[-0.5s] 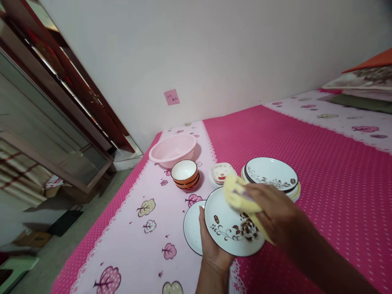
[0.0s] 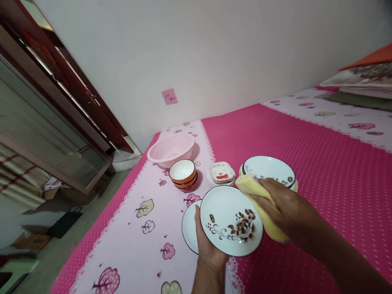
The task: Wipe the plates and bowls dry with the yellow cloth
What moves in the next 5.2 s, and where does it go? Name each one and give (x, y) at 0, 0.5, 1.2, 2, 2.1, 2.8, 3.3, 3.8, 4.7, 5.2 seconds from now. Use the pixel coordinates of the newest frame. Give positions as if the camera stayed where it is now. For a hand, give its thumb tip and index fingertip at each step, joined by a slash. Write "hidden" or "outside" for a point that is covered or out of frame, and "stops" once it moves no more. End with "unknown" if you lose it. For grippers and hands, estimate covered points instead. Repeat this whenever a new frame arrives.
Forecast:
white plate with brown flowers: (231, 221) (232, 222) (229, 223) (230, 223) (231, 224) (229, 225) (229, 223) (257, 248) (206, 210) (214, 212)
yellow cloth: (262, 206) (265, 214) (261, 216) (262, 218) (262, 218) (261, 219) (263, 218) (239, 194) (239, 214) (272, 211)
left hand: (200, 206)/(223, 198) (200, 202)/(225, 199) (223, 211)/(216, 204) (211, 203)/(216, 205) (211, 203)/(215, 206) (204, 200)/(218, 211) (213, 203)/(215, 204) (231, 212)/(235, 210) (190, 207)/(195, 204) (196, 202)/(200, 201)
right hand: (254, 192)/(250, 189) (242, 197)/(239, 190) (239, 199)/(235, 190) (240, 199)/(236, 192) (240, 199)/(236, 193) (239, 201)/(236, 195) (240, 196)/(235, 192) (244, 190)/(232, 189) (238, 195)/(229, 194) (262, 189)/(258, 192)

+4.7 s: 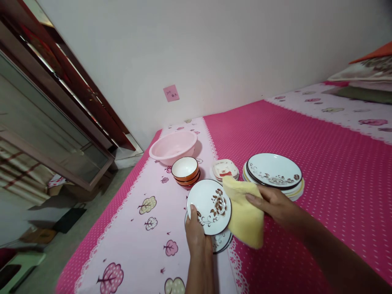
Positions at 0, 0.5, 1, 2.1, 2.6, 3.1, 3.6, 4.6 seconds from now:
white plate with brown flowers: (209, 207) (217, 210) (271, 257) (216, 209) (207, 207) (207, 210) (210, 216) (208, 217)
yellow cloth: (244, 212) (280, 209) (244, 201) (246, 218) (230, 248) (231, 266) (249, 263) (243, 263)
left hand: (193, 204)/(198, 201) (199, 200)/(203, 199) (244, 217)/(247, 218) (198, 204)/(201, 201) (190, 206)/(192, 202) (183, 199)/(193, 195) (185, 198)/(197, 197) (189, 199)/(195, 201)
right hand: (243, 193)/(233, 191) (269, 187)/(264, 189) (246, 194)/(238, 198) (233, 194)/(231, 186) (218, 209)/(213, 202) (211, 228)/(204, 216) (218, 228)/(212, 220) (217, 228)/(211, 221)

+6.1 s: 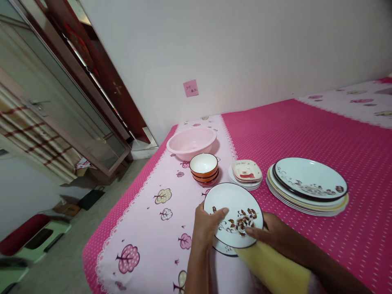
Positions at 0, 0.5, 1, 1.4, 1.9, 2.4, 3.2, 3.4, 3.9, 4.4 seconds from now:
white plate with brown flowers: (233, 216) (233, 216) (233, 215) (233, 215) (232, 216) (238, 203) (236, 207) stops
yellow cloth: (273, 268) (273, 267) (273, 267) (272, 267) (271, 266) (271, 255) (268, 258) stops
left hand: (230, 207)/(221, 198) (215, 196)/(218, 201) (230, 207)/(221, 198) (217, 197)/(218, 198) (208, 192)/(219, 198) (232, 207)/(226, 193) (229, 201)/(226, 197) (218, 196)/(222, 198) (231, 202)/(227, 197) (225, 198)/(221, 198)
right hand: (243, 227)/(236, 223) (244, 229)/(237, 224) (244, 227)/(237, 224) (242, 227)/(235, 223) (241, 227)/(234, 225) (245, 215)/(236, 209) (243, 220)/(236, 217) stops

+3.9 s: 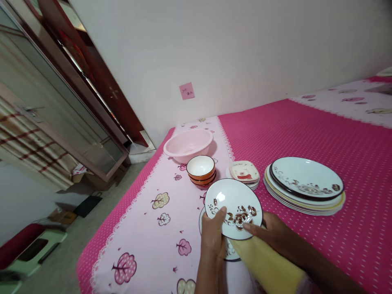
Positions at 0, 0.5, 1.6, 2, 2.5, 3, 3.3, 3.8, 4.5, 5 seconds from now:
left hand: (228, 205)/(225, 200) (222, 201)/(219, 201) (219, 202)/(221, 201) (222, 202)/(220, 204) (230, 206)/(222, 199) (214, 198)/(221, 200) (231, 207)/(224, 200) (212, 198)/(221, 201) (233, 210)/(226, 201) (223, 202)/(221, 200)

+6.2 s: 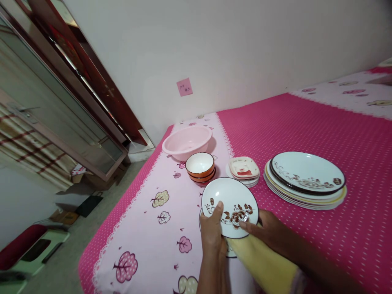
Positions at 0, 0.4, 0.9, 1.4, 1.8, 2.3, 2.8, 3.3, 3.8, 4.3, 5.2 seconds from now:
white plate with brown flowers: (230, 208) (230, 208) (230, 208) (231, 208) (230, 208) (229, 208) (230, 208) (231, 206) (226, 204) (252, 211) (254, 214)
yellow cloth: (262, 261) (262, 262) (261, 260) (262, 259) (261, 259) (261, 260) (261, 260) (264, 258) (297, 228) (284, 218) (274, 236)
left hand: (223, 200)/(220, 198) (210, 196)/(217, 200) (218, 198)/(217, 200) (230, 206)/(223, 199) (223, 201)/(219, 198) (214, 197)/(218, 199) (199, 198)/(215, 195) (200, 197)/(219, 189) (197, 199)/(213, 189) (223, 198)/(242, 193) (226, 198)/(245, 194)
right hand: (238, 221)/(234, 220) (237, 221)/(233, 220) (238, 220)/(234, 222) (238, 221)/(233, 218) (237, 220)/(232, 218) (237, 221)/(233, 222) (237, 222)/(234, 222) (238, 220)/(234, 220) (274, 197)/(271, 186) (270, 194)/(267, 189) (288, 256)/(266, 256)

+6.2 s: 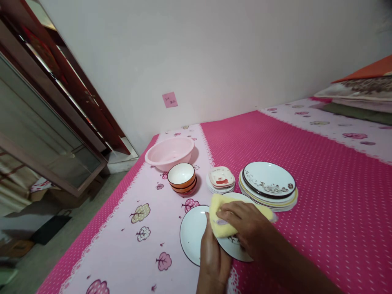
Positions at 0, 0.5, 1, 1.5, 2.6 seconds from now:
white plate with brown flowers: (238, 228) (225, 219) (228, 224) (250, 246) (205, 214)
yellow cloth: (233, 212) (239, 225) (288, 217) (264, 228) (232, 239)
left hand: (213, 211)/(225, 206) (201, 210)/(216, 202) (212, 211)/(217, 206) (250, 232)/(261, 232) (189, 210)/(193, 206)
right hand: (237, 230)/(215, 217) (250, 231)/(235, 228) (276, 196)/(268, 187) (244, 222)/(250, 227) (219, 214)/(215, 208)

